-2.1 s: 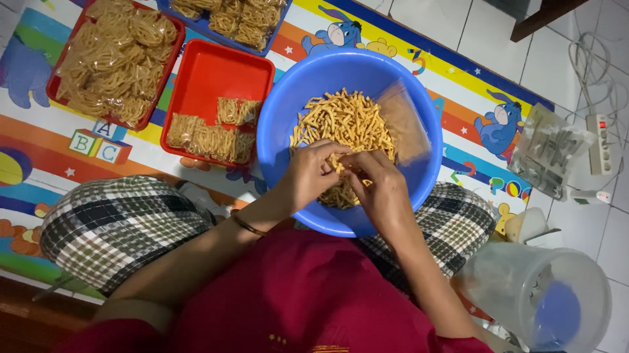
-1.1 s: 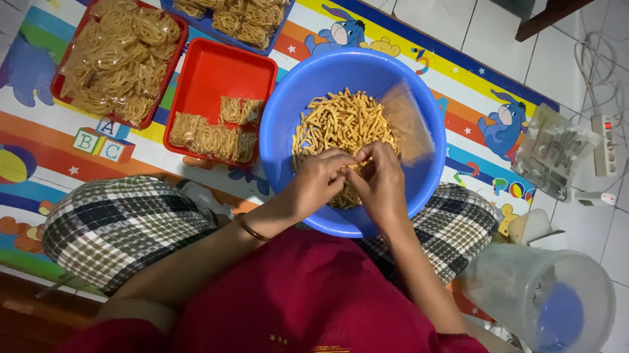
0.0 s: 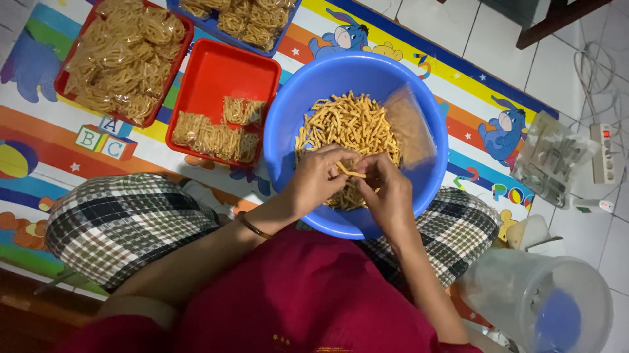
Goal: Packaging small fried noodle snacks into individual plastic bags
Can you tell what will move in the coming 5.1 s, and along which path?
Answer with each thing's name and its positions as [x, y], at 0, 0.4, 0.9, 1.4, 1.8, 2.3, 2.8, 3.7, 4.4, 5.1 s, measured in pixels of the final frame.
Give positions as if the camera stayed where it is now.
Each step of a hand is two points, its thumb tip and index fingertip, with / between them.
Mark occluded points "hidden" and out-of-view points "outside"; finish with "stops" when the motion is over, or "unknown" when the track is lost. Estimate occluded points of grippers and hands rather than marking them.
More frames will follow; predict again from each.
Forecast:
clear plastic bag of noodle snacks: [348, 169] [353, 172] [347, 167] [350, 148] [352, 155] [358, 149] [365, 156] [364, 151] [362, 153] [361, 158]
left hand: [346, 171]/[356, 149] [340, 170]/[355, 149] [343, 176]/[355, 152] [329, 150]/[333, 129] [332, 138]/[358, 131] [334, 141]/[354, 121] [345, 159]/[367, 141] [340, 153]/[351, 138] [341, 163]/[350, 136] [335, 167]/[345, 143]
right hand: [353, 179]/[359, 167] [368, 175]/[367, 171] [357, 175]/[347, 169] [375, 161]/[376, 163] [379, 166]/[384, 152] [379, 167]/[385, 159] [383, 160]/[395, 146] [351, 203]/[355, 180] [350, 215]/[344, 193] [421, 189]/[416, 168]

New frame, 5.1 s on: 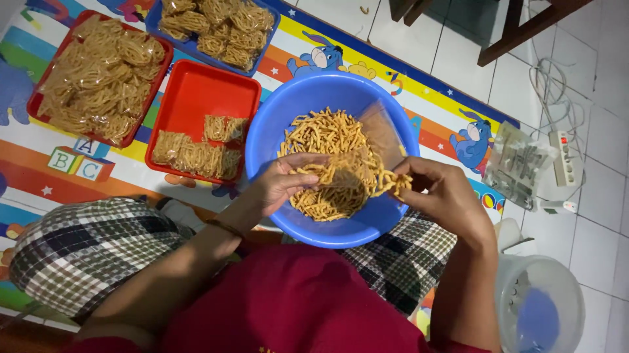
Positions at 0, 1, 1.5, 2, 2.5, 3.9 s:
small bunch of fried noodle sticks: [393, 180] [387, 158] [369, 160] [357, 165] [373, 155] [349, 171]
right hand: [396, 197]/[390, 178] [394, 168]/[387, 155] [374, 167]/[372, 155] [368, 168]/[372, 159] [388, 148]/[391, 142] [354, 179]/[355, 162]

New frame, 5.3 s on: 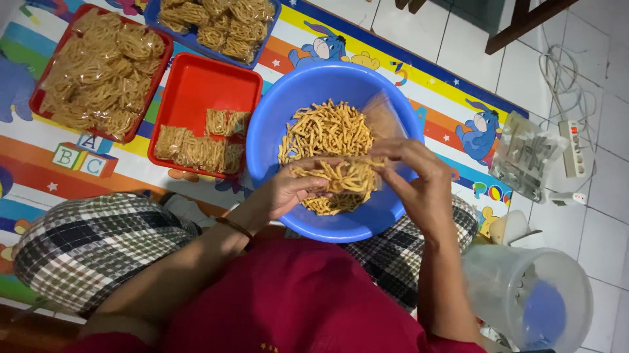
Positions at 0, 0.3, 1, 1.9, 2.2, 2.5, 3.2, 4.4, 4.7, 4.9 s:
clear plastic bag of noodle snacks: [340, 176] [339, 172] [342, 171] [320, 170] [332, 168] [337, 164] [333, 167] [327, 170] [330, 162] [334, 159]
left hand: [323, 182]/[336, 159] [322, 178]/[334, 157] [323, 178]/[332, 157] [326, 181]/[336, 155] [323, 180]/[332, 155] [323, 178]/[332, 150] [329, 182]/[337, 154] [311, 150]/[334, 144] [303, 143]/[328, 139] [302, 137]/[327, 133]
right hand: [369, 167]/[370, 154] [375, 172]/[379, 165] [393, 165]/[401, 160] [326, 185]/[323, 177] [364, 168]/[361, 168] [425, 157]/[429, 156] [360, 181]/[361, 174] [350, 186]/[354, 170] [377, 165]/[379, 159] [346, 202]/[342, 200]

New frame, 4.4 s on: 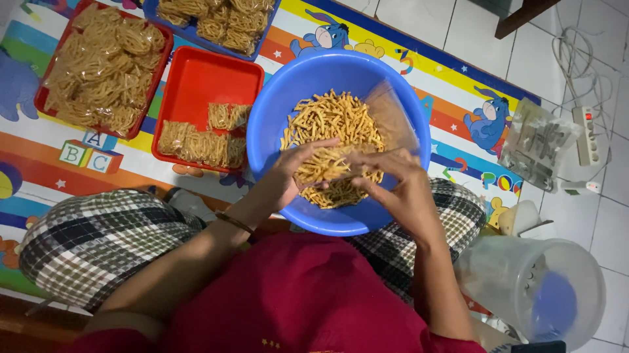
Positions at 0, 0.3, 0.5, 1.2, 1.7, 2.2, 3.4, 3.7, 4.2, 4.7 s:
clear plastic bag of noodle snacks: [329, 165] [332, 156] [336, 154] [337, 143] [333, 155] [330, 155] [336, 142] [341, 145] [329, 151] [320, 150]
small bunch of fried noodle sticks: hidden hidden hidden [370, 172] [359, 146] [342, 148] hidden hidden hidden hidden
small bunch of fried noodle sticks: hidden hidden hidden hidden hidden hidden [356, 169] [385, 134] [347, 135] [333, 137]
left hand: [312, 144]/[336, 138] [304, 137]/[330, 133] [303, 130]/[329, 127] [314, 147]/[324, 126] [327, 168]/[332, 140] [327, 167]/[333, 142] [317, 157]/[318, 134] [323, 160]/[328, 133] [328, 167]/[329, 139] [326, 168]/[326, 136]
right hand: [353, 180]/[356, 164] [380, 159]/[382, 153] [349, 197]/[345, 195] [377, 180]/[373, 173] [359, 152]/[367, 146] [357, 149]/[357, 143] [368, 178]/[358, 169] [393, 147]/[400, 137] [352, 139]/[358, 130] [342, 144]/[349, 137]

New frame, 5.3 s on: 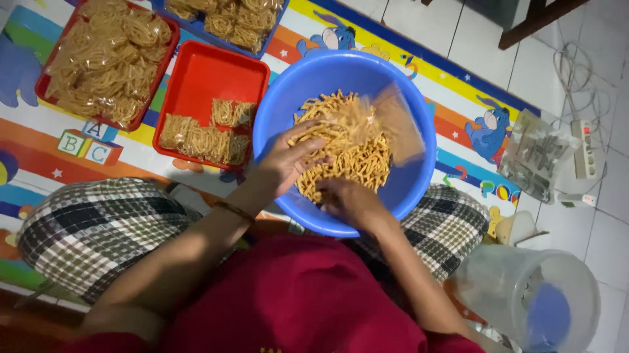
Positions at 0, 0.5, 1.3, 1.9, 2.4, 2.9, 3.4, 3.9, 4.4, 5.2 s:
clear plastic bag of noodle snacks: [342, 126] [334, 131] [338, 134] [354, 134] [351, 138] [346, 145] [333, 147] [338, 146] [337, 149] [331, 154]
small bunch of fried noodle sticks: hidden hidden [411, 130] [406, 117] [395, 130] [372, 131] hidden hidden hidden hidden
left hand: [322, 141]/[321, 118] [296, 109]/[323, 115] [324, 167]/[317, 128] [336, 162]/[329, 129] [341, 163]/[339, 131] [345, 167]/[343, 131] [343, 165]/[341, 132] [341, 164]/[339, 124] [340, 158]/[341, 132] [339, 161]/[340, 137]
right hand: [328, 209]/[321, 189] [331, 202]/[322, 194] [409, 136]/[413, 122] [420, 119]/[426, 114] [415, 131]/[420, 116] [385, 139]/[393, 123] [361, 149]/[367, 136] [363, 147]/[373, 132] [360, 157]/[369, 140] [356, 154]/[351, 146]

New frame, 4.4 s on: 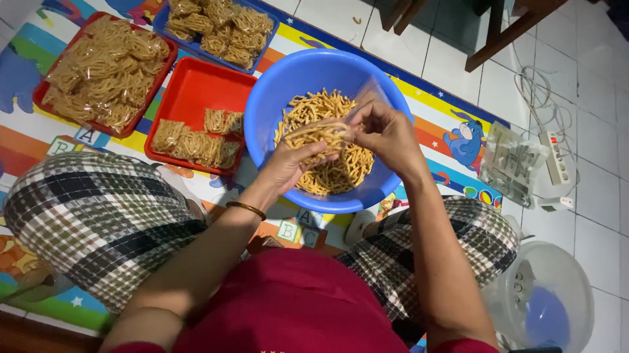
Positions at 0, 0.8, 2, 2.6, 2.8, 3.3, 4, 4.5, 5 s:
clear plastic bag of noodle snacks: [322, 135] [318, 143] [314, 123] [300, 109] [304, 109] [307, 116] [322, 131] [309, 113] [307, 114]
small bunch of fried noodle sticks: hidden hidden hidden hidden hidden [330, 139] [342, 115] hidden hidden
left hand: [326, 144]/[326, 123] [326, 152]/[326, 132] [273, 108]/[298, 112] [273, 103]/[288, 98] [275, 102]/[293, 96] [305, 136]/[297, 110] [323, 149]/[319, 121] [306, 129]/[299, 111] [306, 130]/[296, 111]
right hand: [343, 140]/[351, 125] [339, 138]/[335, 129] [311, 170]/[312, 162] [335, 155]/[336, 150] [318, 158]/[312, 153] [340, 143]/[339, 137] [343, 121]/[346, 114] [352, 130]/[346, 127] [337, 153]/[339, 140]

